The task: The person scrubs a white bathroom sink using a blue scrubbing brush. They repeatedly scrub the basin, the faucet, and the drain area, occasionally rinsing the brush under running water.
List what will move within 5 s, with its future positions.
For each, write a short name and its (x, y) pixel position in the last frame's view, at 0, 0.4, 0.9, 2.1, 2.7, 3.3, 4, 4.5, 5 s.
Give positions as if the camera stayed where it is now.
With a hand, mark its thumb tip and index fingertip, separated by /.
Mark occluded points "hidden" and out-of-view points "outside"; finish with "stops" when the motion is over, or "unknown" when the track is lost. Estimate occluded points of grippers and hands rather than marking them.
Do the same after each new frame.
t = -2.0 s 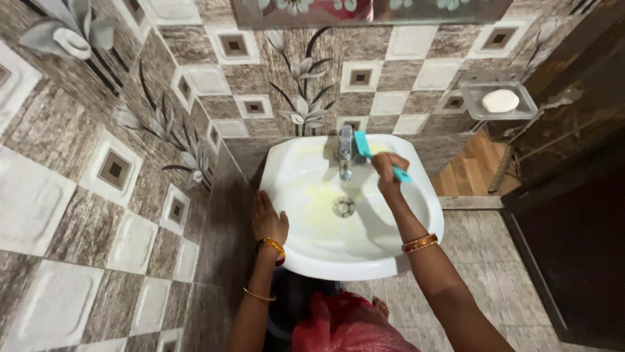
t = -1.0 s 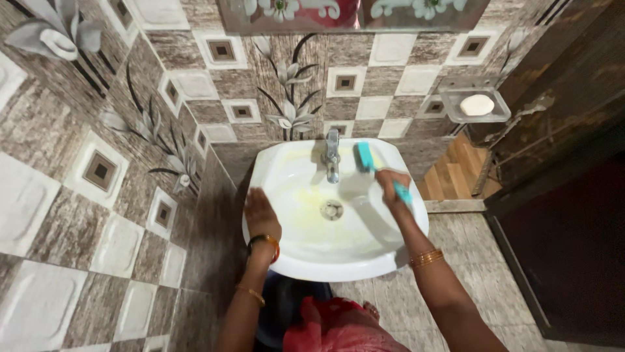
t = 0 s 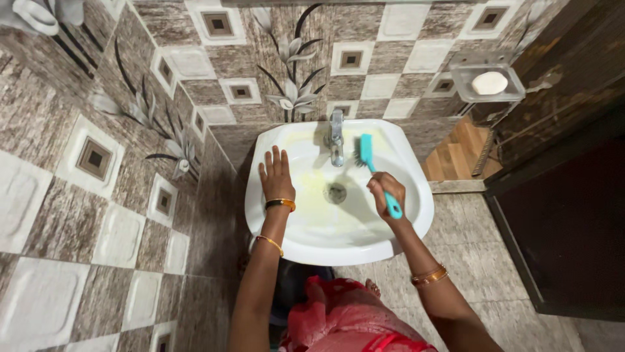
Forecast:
turquoise scrubbing brush: (378, 178) (379, 195) (389, 186) (383, 179) (369, 182) (350, 182) (333, 168) (346, 176) (362, 179)
left hand: (280, 179)/(282, 151) (282, 179)/(284, 151) (286, 182)/(285, 155) (279, 176)/(257, 163) (278, 175)/(255, 163) (276, 174)/(254, 161) (272, 165)/(254, 159) (275, 157)/(253, 155) (277, 158)/(253, 155)
right hand: (372, 181)/(371, 186) (407, 222)/(376, 207) (362, 178)/(367, 167) (364, 174)/(347, 165) (345, 177)/(335, 169) (326, 183)/(313, 169) (307, 166)/(299, 155) (317, 176)/(309, 168) (332, 175)/(324, 166)

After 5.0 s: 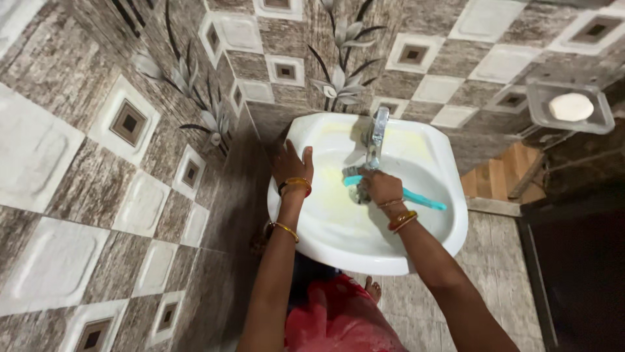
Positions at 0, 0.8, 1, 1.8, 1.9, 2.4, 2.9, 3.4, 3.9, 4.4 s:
turquoise scrubbing brush: (394, 190) (426, 207) (423, 206) (394, 199) (389, 193) (390, 196) (395, 198) (393, 210) (377, 226) (363, 217)
left hand: (310, 151)/(287, 143) (312, 157)/(288, 144) (311, 156)/(288, 144) (310, 157)/(287, 145) (310, 156)/(288, 143) (312, 155)/(290, 144) (310, 155)/(289, 144) (312, 156)/(290, 144) (311, 158)/(290, 146) (311, 161)/(300, 141)
right hand: (364, 179)/(357, 168) (395, 186)/(392, 177) (390, 186)/(390, 177) (364, 184)/(364, 172) (363, 180)/(363, 169) (359, 181)/(363, 172) (359, 189)/(353, 167) (351, 207)/(347, 186) (344, 233)/(335, 212) (324, 219)/(320, 196)

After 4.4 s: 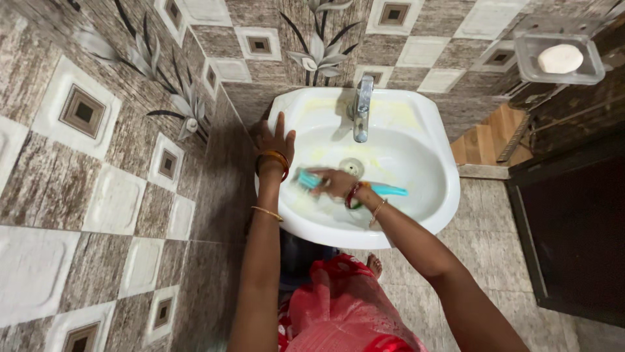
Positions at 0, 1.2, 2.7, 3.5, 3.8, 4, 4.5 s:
turquoise scrubbing brush: (353, 186) (408, 197) (395, 180) (354, 175) (383, 182) (343, 172) (344, 171)
right hand: (312, 192)/(306, 169) (364, 212)/(357, 195) (357, 189)/(343, 173) (321, 189)/(306, 171) (366, 211)/(342, 205) (306, 173)/(296, 153) (314, 175)/(299, 154)

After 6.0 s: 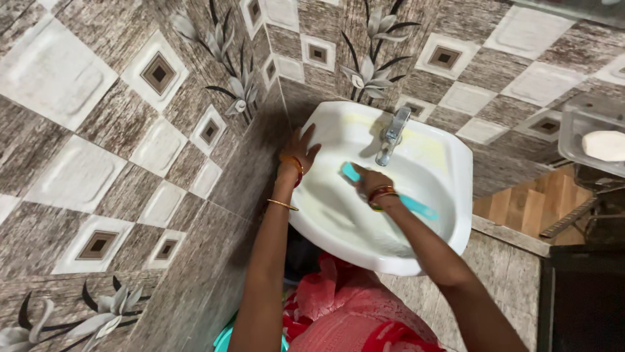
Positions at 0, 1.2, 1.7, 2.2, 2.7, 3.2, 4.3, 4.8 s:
turquoise scrubbing brush: (390, 193) (379, 201) (391, 201) (405, 211) (398, 210) (438, 207) (509, 197) (509, 216)
left hand: (319, 147)/(311, 124) (315, 143)/(307, 122) (318, 135)/(309, 114) (321, 133)/(312, 112) (323, 132)/(314, 111) (325, 134)/(317, 113) (325, 149)/(318, 129) (324, 150)/(318, 129)
right hand: (358, 184)/(355, 163) (344, 207)/(331, 187) (340, 204)/(335, 179) (361, 218)/(349, 197) (354, 214)/(343, 191) (400, 213)/(390, 201) (464, 178)/(460, 157) (475, 189)/(467, 162)

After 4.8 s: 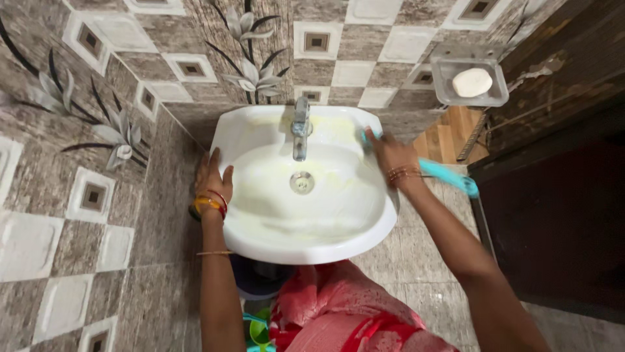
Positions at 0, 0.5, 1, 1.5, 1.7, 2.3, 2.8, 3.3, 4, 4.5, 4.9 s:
turquoise scrubbing brush: (420, 164) (419, 163) (412, 144) (395, 122) (374, 114) (364, 111) (368, 114) (362, 123) (393, 133) (388, 136) (371, 159)
left hand: (231, 166)/(215, 147) (228, 165)/(212, 146) (228, 164)/(211, 146) (226, 167)/(210, 148) (226, 166)/(209, 147) (222, 161)/(207, 142) (221, 163)/(206, 142) (220, 163)/(206, 141) (219, 164)/(206, 142) (224, 169)/(211, 148) (233, 174)/(225, 162)
right hand: (385, 150)/(369, 128) (381, 148)/(365, 130) (369, 134)/(359, 121) (352, 115)/(339, 97) (333, 114)/(317, 101) (325, 107)/(306, 100) (340, 112)/(314, 104) (322, 123)/(307, 112) (345, 140)/(332, 132) (338, 138)/(329, 128) (320, 146)/(331, 142)

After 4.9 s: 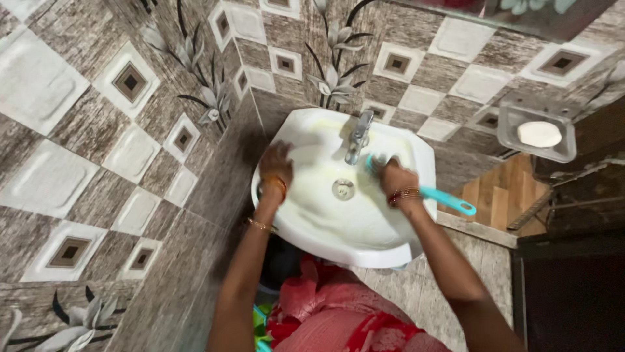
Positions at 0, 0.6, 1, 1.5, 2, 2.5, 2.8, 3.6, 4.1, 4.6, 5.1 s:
turquoise scrubbing brush: (421, 190) (329, 220) (316, 213) (323, 206) (322, 194) (291, 165) (294, 139) (282, 127) (296, 121) (279, 133) (300, 141)
chrome faucet lever: (364, 119) (364, 119) (357, 125) (368, 125) (363, 125) (369, 120) (375, 121) (379, 112) stops
left hand: (294, 164)/(291, 153) (321, 187)/(328, 188) (320, 191)/(323, 186) (334, 188)/(339, 193) (340, 199)/(334, 195) (311, 158)/(312, 144) (312, 130)/(320, 122) (300, 123)/(307, 111) (317, 122)/(325, 114) (293, 122)/(296, 110) (310, 131)/(316, 114)
right hand: (377, 164)/(388, 163) (328, 212)/(328, 189) (351, 135)/(354, 122) (375, 133)/(367, 115) (372, 132)/(367, 115) (376, 125)/(372, 112) (382, 123)/(379, 112) (387, 118)/(390, 100) (395, 114)/(395, 102) (400, 111)/(395, 105) (397, 114)/(394, 108)

